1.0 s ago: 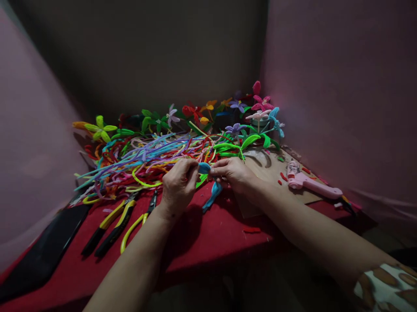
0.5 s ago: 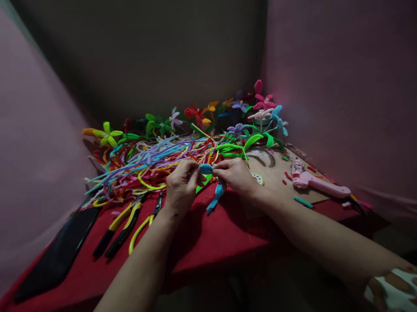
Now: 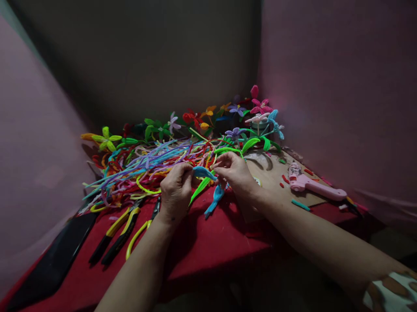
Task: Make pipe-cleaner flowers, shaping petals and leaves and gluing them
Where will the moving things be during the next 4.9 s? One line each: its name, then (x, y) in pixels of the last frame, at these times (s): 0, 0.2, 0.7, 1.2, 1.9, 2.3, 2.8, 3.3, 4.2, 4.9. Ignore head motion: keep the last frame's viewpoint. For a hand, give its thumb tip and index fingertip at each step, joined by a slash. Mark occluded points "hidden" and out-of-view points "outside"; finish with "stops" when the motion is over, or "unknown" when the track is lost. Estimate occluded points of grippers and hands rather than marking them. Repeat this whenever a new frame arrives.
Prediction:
right hand: (213, 169)/(219, 162) (216, 160)/(224, 164) (224, 149)/(229, 169) (220, 157)/(228, 162) (207, 172)/(211, 175) (206, 174)/(210, 173) (208, 176)/(214, 175) (211, 176)/(215, 175) (217, 171)/(215, 175) (215, 173)/(215, 175)

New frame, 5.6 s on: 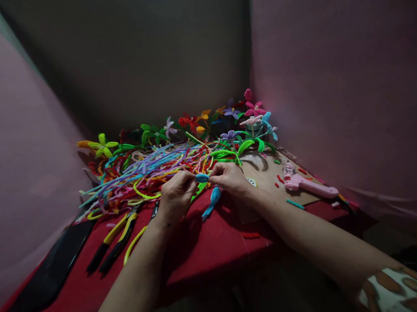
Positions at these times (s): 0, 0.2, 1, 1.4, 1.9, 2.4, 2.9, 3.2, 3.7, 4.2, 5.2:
blue pipe-cleaner petal: (202, 178) (202, 178) (202, 171) (202, 169) (201, 173) (201, 173) (200, 175) (200, 176) (200, 176) (200, 179) (202, 176)
left hand: (196, 182)/(198, 183) (196, 182)/(197, 181) (194, 175)/(193, 171) (194, 176)/(195, 172) (192, 183)/(194, 175) (192, 182)/(197, 176) (193, 181)/(197, 177) (193, 180)/(198, 177) (193, 180)/(198, 179) (194, 180)/(198, 183) (196, 175)/(197, 172)

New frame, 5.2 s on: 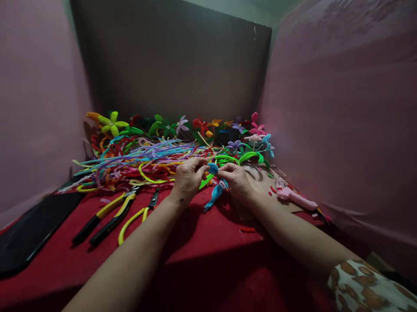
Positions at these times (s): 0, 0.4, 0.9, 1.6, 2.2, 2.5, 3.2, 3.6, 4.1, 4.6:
blue pipe-cleaner petal: (213, 169) (211, 172) (211, 167) (223, 150) (208, 150) (204, 150) (203, 150) (203, 153) (206, 155) (207, 155)
pink hot glue gun: (292, 195) (292, 195) (292, 195) (292, 195) (292, 195) (285, 190) (286, 152) (242, 146) (239, 159) (239, 159)
left hand: (209, 167)/(209, 164) (207, 168)/(210, 170) (206, 164)/(209, 165) (228, 161)/(224, 163) (213, 159)/(211, 160) (210, 159)/(207, 161) (208, 157)/(205, 160) (206, 160)/(204, 162) (209, 162)/(211, 170) (211, 162)/(211, 169)
right hand: (217, 173)/(220, 174) (215, 177)/(218, 176) (216, 173)/(217, 172) (226, 161)/(225, 166) (243, 166)/(244, 170) (291, 192)/(283, 183) (285, 160)/(275, 158) (243, 151)/(238, 156) (237, 163)/(232, 170) (238, 163)/(232, 171)

